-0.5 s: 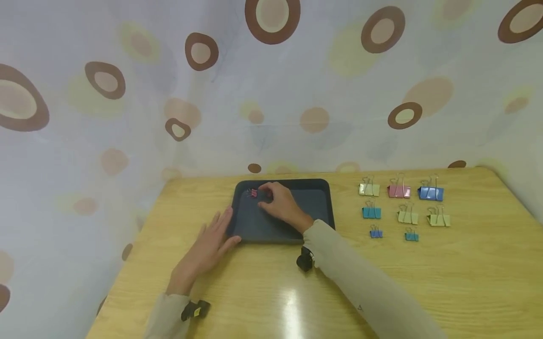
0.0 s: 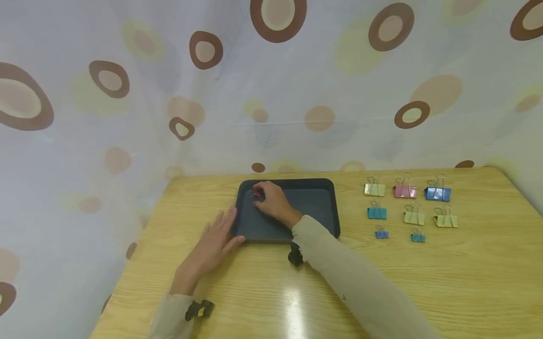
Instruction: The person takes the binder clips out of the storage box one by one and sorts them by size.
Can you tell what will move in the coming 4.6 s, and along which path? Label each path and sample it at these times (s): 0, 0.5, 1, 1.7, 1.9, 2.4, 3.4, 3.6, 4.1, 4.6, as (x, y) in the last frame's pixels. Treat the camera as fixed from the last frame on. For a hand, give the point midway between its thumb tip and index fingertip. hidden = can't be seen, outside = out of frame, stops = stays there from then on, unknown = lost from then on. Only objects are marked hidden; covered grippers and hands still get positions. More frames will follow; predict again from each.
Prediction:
small pink binder clip: (257, 194) (259, 196) (259, 201) (266, 202) (274, 202) (288, 213) (325, 220) (335, 224) (358, 231) (370, 226)
right hand: (260, 194) (264, 197) (264, 201) (272, 201) (280, 202) (294, 211) (330, 219) (340, 222) (361, 228) (374, 223)

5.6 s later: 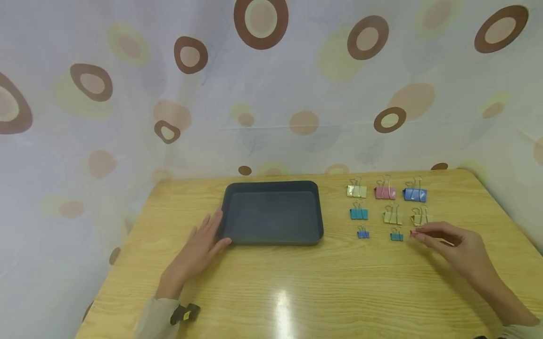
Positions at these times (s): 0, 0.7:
small pink binder clip: (414, 234) (426, 241)
right hand: (418, 232) (430, 237)

